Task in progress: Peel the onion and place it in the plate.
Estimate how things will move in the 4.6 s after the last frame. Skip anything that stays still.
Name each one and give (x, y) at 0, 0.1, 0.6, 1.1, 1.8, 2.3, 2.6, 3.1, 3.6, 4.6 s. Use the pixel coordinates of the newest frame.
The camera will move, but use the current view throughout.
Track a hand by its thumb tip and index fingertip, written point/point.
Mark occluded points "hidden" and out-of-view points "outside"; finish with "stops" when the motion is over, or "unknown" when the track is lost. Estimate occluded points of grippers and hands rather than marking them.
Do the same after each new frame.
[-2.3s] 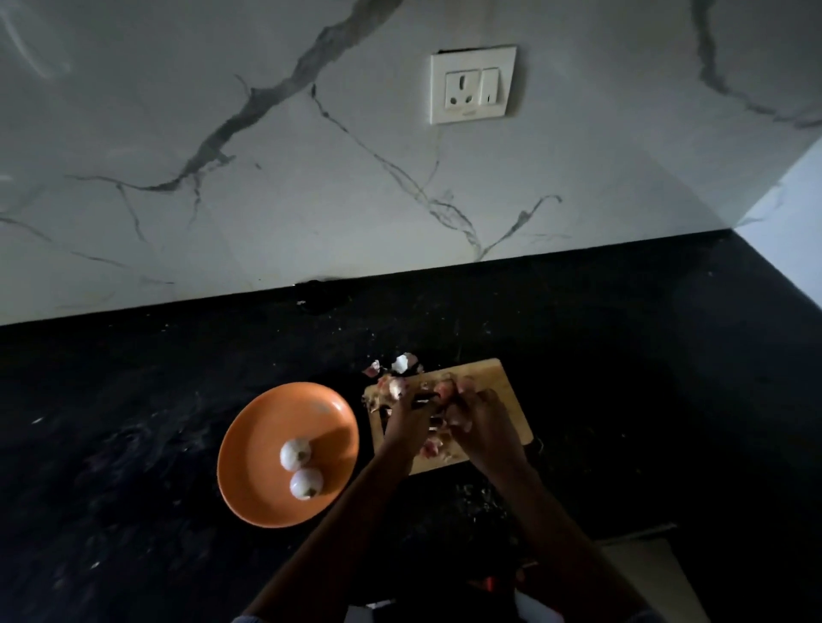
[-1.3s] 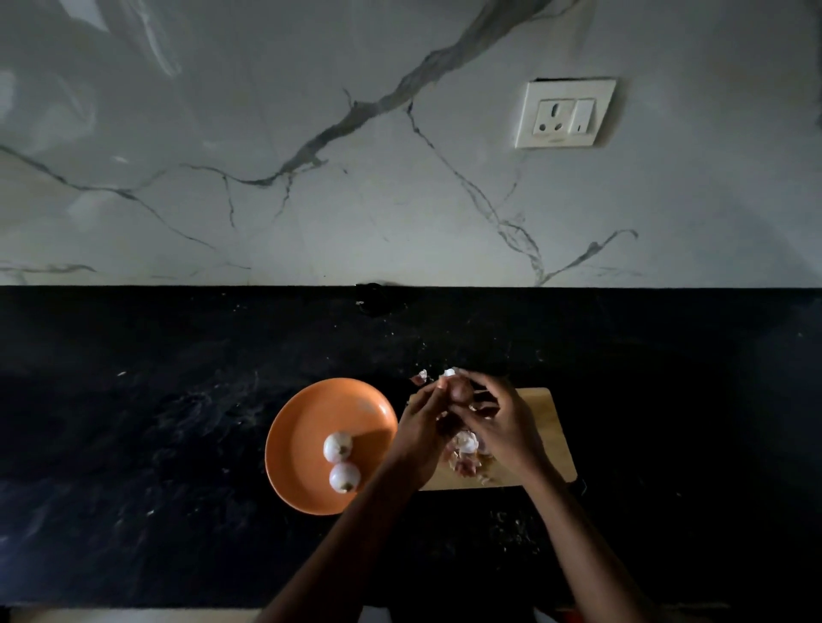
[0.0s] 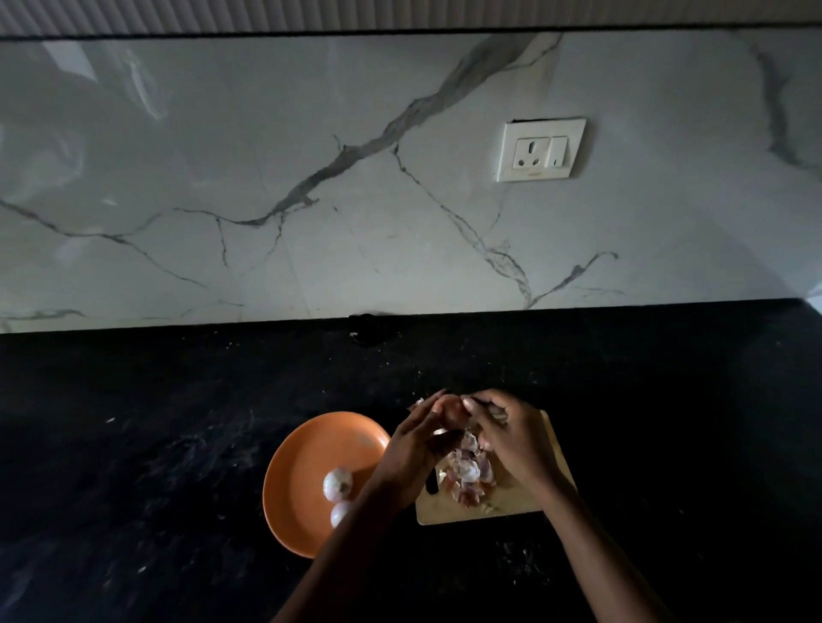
left hand: (440, 411)/(450, 396) (439, 408)/(449, 396) (436, 415)/(448, 405) (439, 412)/(445, 411) (424, 402)/(448, 404) (438, 400)/(456, 404) (446, 398)/(463, 402) (440, 393)/(461, 399) (443, 401)/(456, 407) (432, 402)/(451, 406)
right hand: (470, 405)/(467, 400) (482, 395)/(478, 395) (460, 415)/(460, 399) (459, 417)/(460, 410) (490, 410)/(485, 393) (449, 418)/(454, 393) (460, 406)/(464, 402) (461, 410)/(463, 395) (469, 404)/(469, 398) (459, 421)/(458, 414)

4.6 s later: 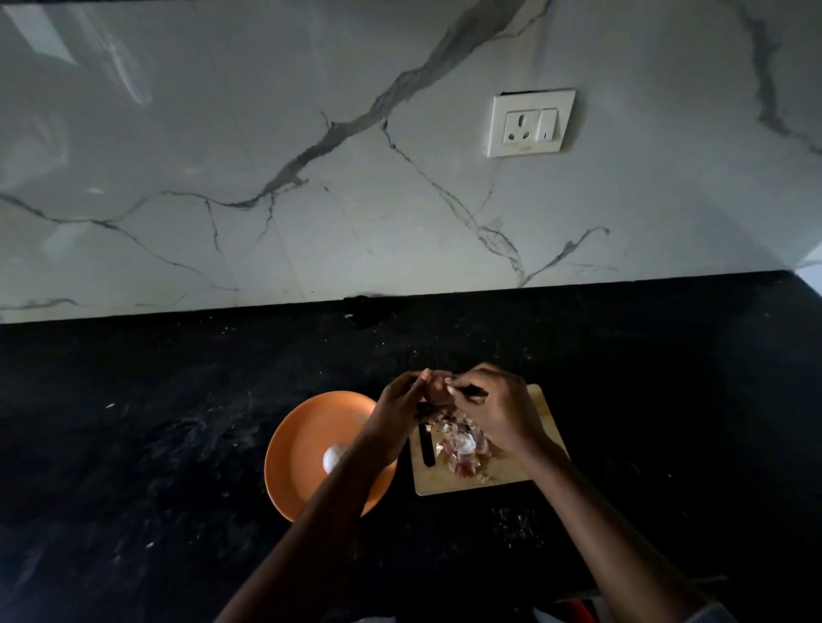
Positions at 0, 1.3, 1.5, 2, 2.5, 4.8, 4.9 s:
left hand: (428, 376)/(446, 380) (430, 381)/(442, 377) (431, 374)/(439, 379) (439, 379)/(443, 365) (435, 380)/(441, 369) stops
right hand: (454, 394)/(453, 387) (455, 387)/(457, 378) (444, 390)/(442, 363) (458, 376)/(454, 358) (457, 384)/(455, 373) (469, 368)/(470, 363) (478, 367)/(476, 360)

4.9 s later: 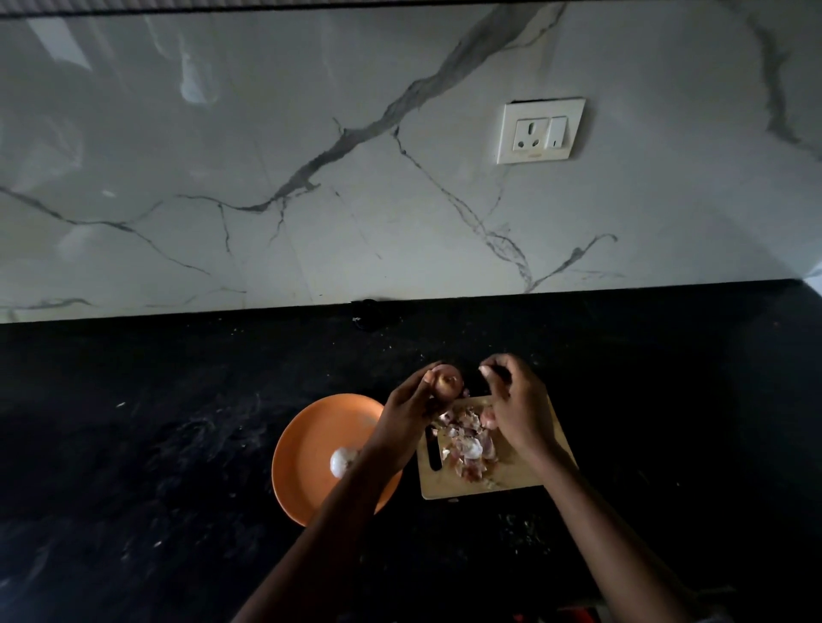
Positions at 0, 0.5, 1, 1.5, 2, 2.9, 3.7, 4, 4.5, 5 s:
left hand: (430, 379)/(444, 371) (437, 378)/(455, 372) (439, 382)/(455, 377) (434, 373)/(447, 375) (435, 376)/(447, 381) (434, 374)/(448, 373) (430, 377)/(444, 369) (432, 381)/(444, 372) (452, 381)/(451, 368) (448, 384)/(447, 371)
right hand: (486, 371)/(484, 364) (458, 387)/(461, 362) (479, 376)/(478, 370) (460, 385)/(454, 371) (455, 394)/(455, 387) (477, 366)/(479, 360) (487, 355)/(488, 353) (483, 383)/(490, 383) (470, 367)/(463, 355) (466, 381)/(464, 361)

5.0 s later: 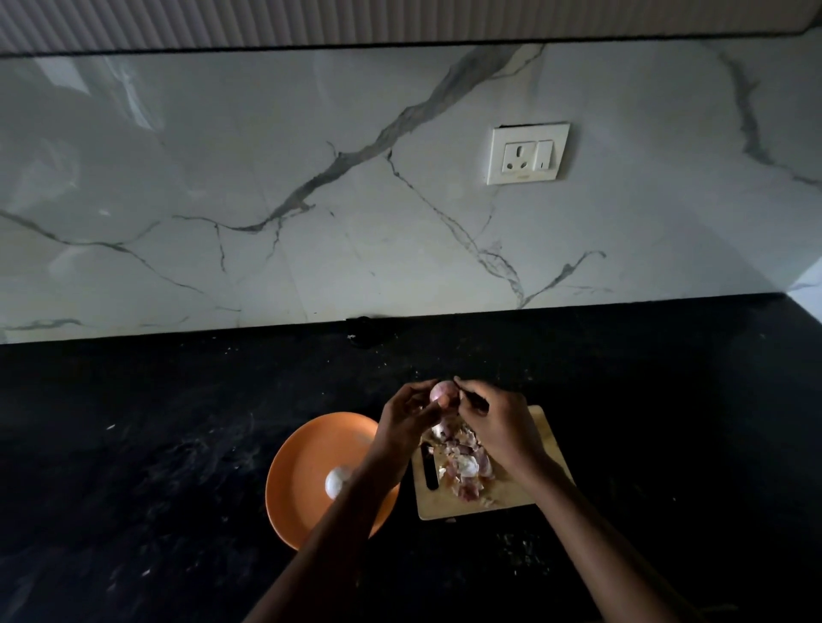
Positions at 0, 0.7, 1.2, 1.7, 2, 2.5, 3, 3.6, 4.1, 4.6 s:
left hand: (444, 401)/(442, 388) (432, 394)/(441, 382) (442, 394)/(441, 383) (447, 405)/(437, 392) (449, 400)/(436, 390) (431, 404)/(438, 394) (442, 391)/(435, 389) (458, 411)/(451, 388) (451, 406)/(434, 374) (448, 399)/(443, 383)
right hand: (461, 398)/(459, 378) (475, 404)/(479, 391) (456, 388)/(454, 384) (457, 404)/(461, 396) (463, 400)/(467, 391) (480, 393)/(481, 381) (461, 383)/(460, 385) (482, 386)/(474, 386) (469, 390)/(474, 383) (463, 391)/(462, 376)

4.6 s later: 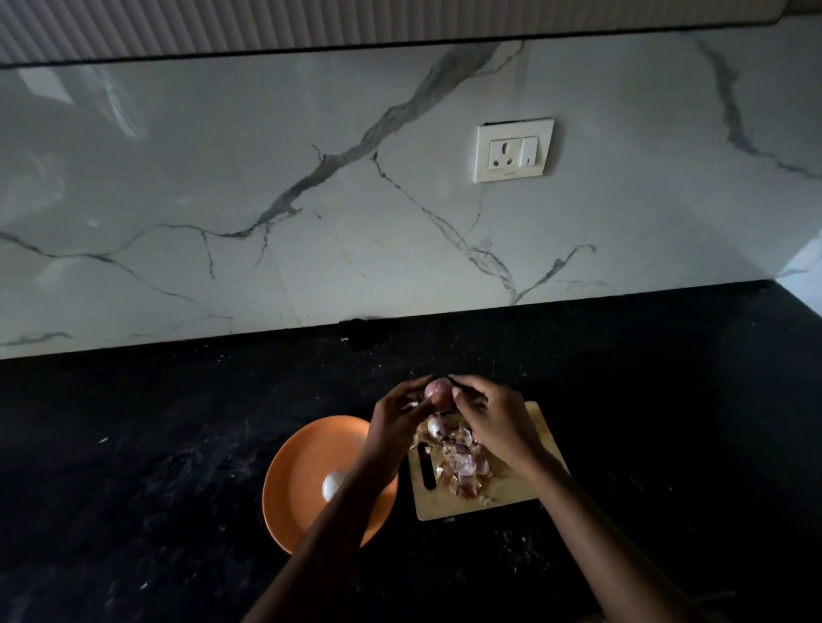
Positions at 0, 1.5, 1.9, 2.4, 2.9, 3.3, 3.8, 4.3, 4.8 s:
small red onion: (441, 394) (440, 391) (437, 392) (435, 390) (435, 395) (437, 396) (437, 399) (420, 392) (427, 399)
left hand: (441, 399)/(436, 382) (445, 398)/(433, 388) (437, 405)/(426, 388) (438, 405)/(428, 383) (440, 410)/(429, 389) (444, 413)/(432, 394) (441, 414)/(431, 395) (414, 405)/(419, 387) (425, 406)/(432, 387)
right hand: (456, 390)/(455, 375) (455, 381)/(454, 378) (476, 408)/(473, 397) (464, 390)/(465, 377) (448, 395)/(446, 383) (451, 401)/(454, 396) (450, 407)/(456, 398) (475, 390)/(480, 386) (477, 409)/(473, 379)

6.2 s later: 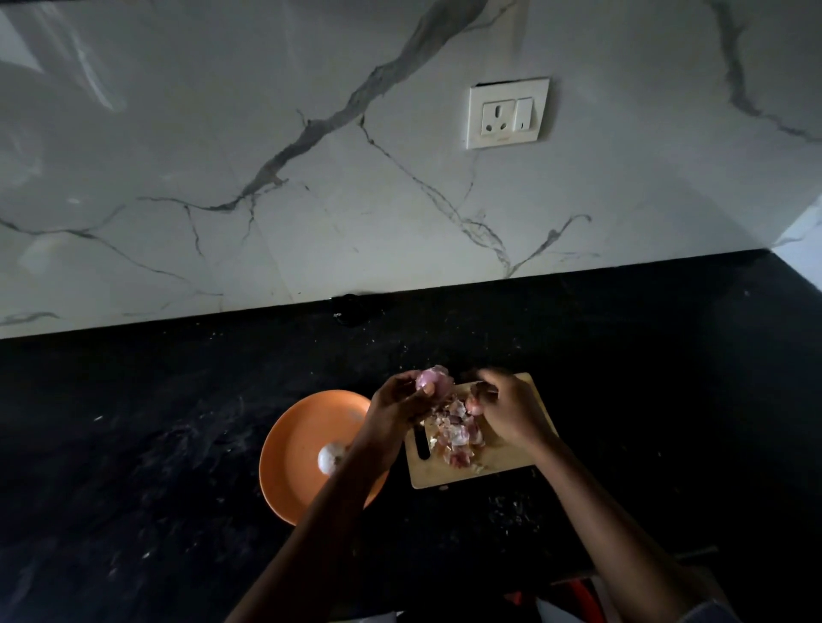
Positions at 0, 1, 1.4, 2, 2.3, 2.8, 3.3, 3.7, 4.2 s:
small red onion: (434, 385) (439, 381) (439, 379) (424, 373) (434, 367) (438, 369) (442, 366) (438, 368) (439, 374)
left hand: (432, 391)/(434, 382) (443, 385)/(434, 373) (436, 380)/(436, 371) (426, 380)/(429, 370) (435, 376)/(434, 362) (441, 378)/(439, 364) (440, 374)/(440, 360) (439, 376)/(438, 359) (441, 385)/(440, 364)
right hand: (472, 387)/(474, 366) (455, 387)/(450, 360) (460, 379)/(459, 356) (469, 382)/(472, 367) (448, 374)/(447, 354) (460, 368)/(459, 360) (460, 368)/(463, 360) (470, 368)/(463, 354) (459, 381)/(458, 367)

